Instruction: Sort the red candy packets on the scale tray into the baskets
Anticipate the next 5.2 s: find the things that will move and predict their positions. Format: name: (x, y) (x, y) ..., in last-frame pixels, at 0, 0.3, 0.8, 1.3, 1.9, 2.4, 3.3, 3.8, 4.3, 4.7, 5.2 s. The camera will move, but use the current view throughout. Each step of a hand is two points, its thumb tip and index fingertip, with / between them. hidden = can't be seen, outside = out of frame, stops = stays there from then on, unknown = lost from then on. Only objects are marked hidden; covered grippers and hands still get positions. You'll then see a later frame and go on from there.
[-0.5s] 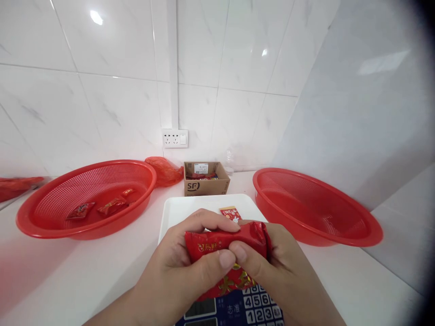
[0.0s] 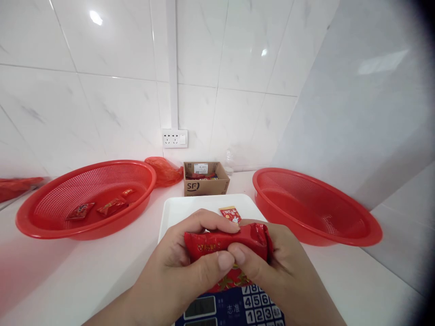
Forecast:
red packet with yellow characters: (226, 252) (226, 249) (227, 242) (261, 201) (229, 205) (218, 215) stops
small red and white candy packet: hidden hidden (214, 277) (214, 277) (214, 277) (214, 277) (202, 267) (205, 272) hidden hidden hidden
left hand: (235, 255)/(234, 231) (233, 256)/(234, 233) (228, 245)/(222, 223) (205, 215)/(195, 226) (208, 220)/(198, 230) (208, 219)/(201, 229) (209, 224)/(206, 232) (211, 227)/(210, 233) (228, 219)/(225, 221) (230, 227)/(229, 251) (230, 228)/(234, 261)
right hand: (220, 245)/(239, 264) (219, 242)/(235, 260) (223, 231)/(230, 252) (275, 190)/(273, 223) (229, 201)/(228, 208) (233, 207)/(229, 196) (221, 244)/(217, 254) (218, 253)/(213, 262) (234, 223)/(247, 227) (235, 220)/(240, 220) (237, 217)/(239, 244)

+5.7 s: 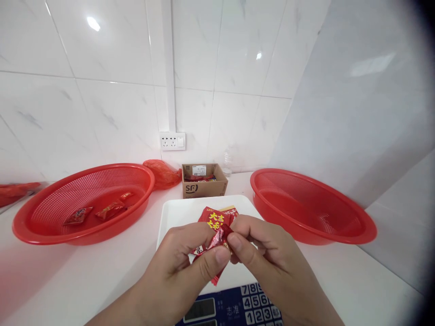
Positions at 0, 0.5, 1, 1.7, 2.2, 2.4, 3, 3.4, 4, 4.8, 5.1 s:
left hand: (231, 243)/(212, 277) (234, 239)/(230, 252) (205, 235)/(224, 229) (218, 232)/(213, 225) (224, 253)/(229, 229) (222, 248)/(228, 232) (230, 245)/(215, 207) (226, 239)/(216, 206) (214, 226)/(210, 223) (211, 229)/(208, 211) (212, 230)/(210, 211)
right hand: (226, 232)/(235, 261) (232, 222)/(231, 248) (237, 230)/(225, 245) (224, 247)/(211, 226) (237, 218)/(228, 239) (237, 217)/(238, 247) (233, 215)/(232, 237) (229, 228)/(231, 248) (235, 226)/(242, 255) (235, 228)/(237, 248) (225, 233)/(231, 247)

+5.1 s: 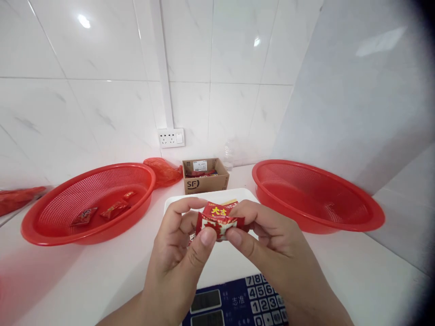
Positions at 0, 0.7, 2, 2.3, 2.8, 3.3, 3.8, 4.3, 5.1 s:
small red and white candy packet: (220, 227) (218, 235) (225, 223) (233, 230) (245, 236) (232, 241) (230, 236) (220, 229) (221, 251)
left hand: (210, 225)/(208, 205) (206, 225)/(210, 230) (208, 218)/(221, 247) (222, 231)/(228, 248) (226, 240)/(232, 249) (254, 277)/(244, 219) (232, 252)/(239, 212) (211, 220)/(237, 207) (246, 286)/(248, 219)
right hand: (225, 227)/(232, 241) (226, 228)/(226, 242) (224, 227)/(225, 241) (216, 242)/(203, 200) (222, 236)/(241, 256) (212, 238)/(225, 266) (232, 235)/(229, 263) (216, 232)/(220, 262) (218, 245)/(230, 283)

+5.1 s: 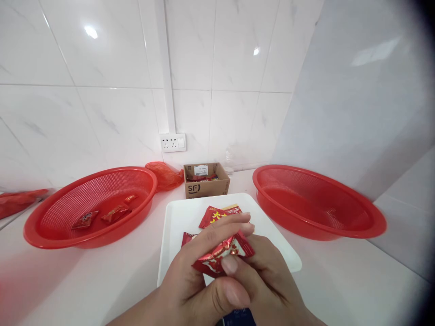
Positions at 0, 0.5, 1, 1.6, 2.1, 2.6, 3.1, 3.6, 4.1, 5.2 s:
small red and white candy packet: (223, 254) (214, 226) (218, 230) (224, 241) (227, 251) (230, 253) (231, 267) (229, 262) (210, 261) (199, 270)
left hand: (247, 289)/(248, 223) (212, 223)/(215, 242) (225, 234)/(221, 238) (218, 244)/(226, 237) (216, 249)/(229, 241) (231, 256)/(230, 251) (236, 276)/(232, 288) (221, 267)/(224, 276) (235, 271)/(197, 282) (233, 270)/(197, 285)
right hand: (220, 249)/(232, 287) (221, 226)/(216, 233) (227, 231)/(227, 244) (226, 243)/(223, 240) (231, 247)/(227, 249) (233, 275)/(245, 271) (240, 297)/(257, 295) (225, 280)/(232, 291) (221, 266)/(220, 292) (230, 285)/(224, 284)

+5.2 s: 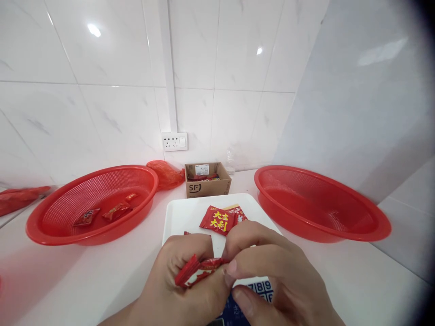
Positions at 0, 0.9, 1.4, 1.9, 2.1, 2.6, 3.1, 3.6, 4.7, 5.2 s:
small red and white candy packet: (200, 270) (201, 270) (203, 268) (206, 269) (207, 269) stops
left hand: (235, 271)/(198, 285) (236, 271)/(213, 289) (243, 279)/(201, 289) (249, 310)/(202, 293) (249, 321)/(206, 298) outside/(209, 304) (251, 320)/(212, 302) (249, 319)/(211, 301) (252, 319)/(209, 299) (251, 306)/(209, 298)
right hand: (232, 286)/(227, 284) (230, 282)/(227, 261) (232, 296)/(238, 283) (232, 315)/(239, 310) (237, 311)/(242, 303) (238, 309)/(242, 305) (236, 310)/(240, 297) (239, 307)/(243, 303) (236, 310)/(238, 297) (233, 310)/(254, 303)

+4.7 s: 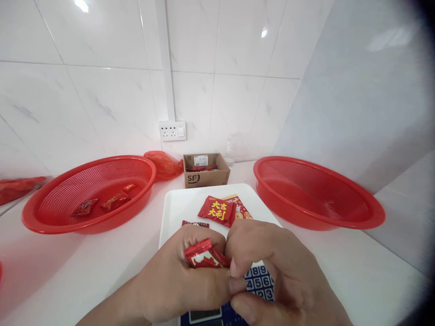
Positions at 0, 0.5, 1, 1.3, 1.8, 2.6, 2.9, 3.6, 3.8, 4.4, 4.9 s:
left hand: (249, 302)/(206, 284) (249, 291)/(207, 282) (254, 305)/(208, 286) (239, 301)/(209, 289) (247, 293)/(207, 283) (246, 301)/(211, 287) (251, 298)/(203, 282) (229, 276)/(193, 273) (230, 280)/(196, 277) (234, 277)/(194, 275) (236, 283)/(198, 276)
right hand: (234, 294)/(237, 283) (230, 294)/(252, 288) (232, 290)/(241, 282) (228, 295)/(240, 289) (228, 300)/(241, 286) (228, 300)/(239, 290) (228, 301)/(245, 288) (232, 284)/(235, 274) (233, 283)/(237, 277) (230, 285)/(235, 281) (231, 292)/(239, 288)

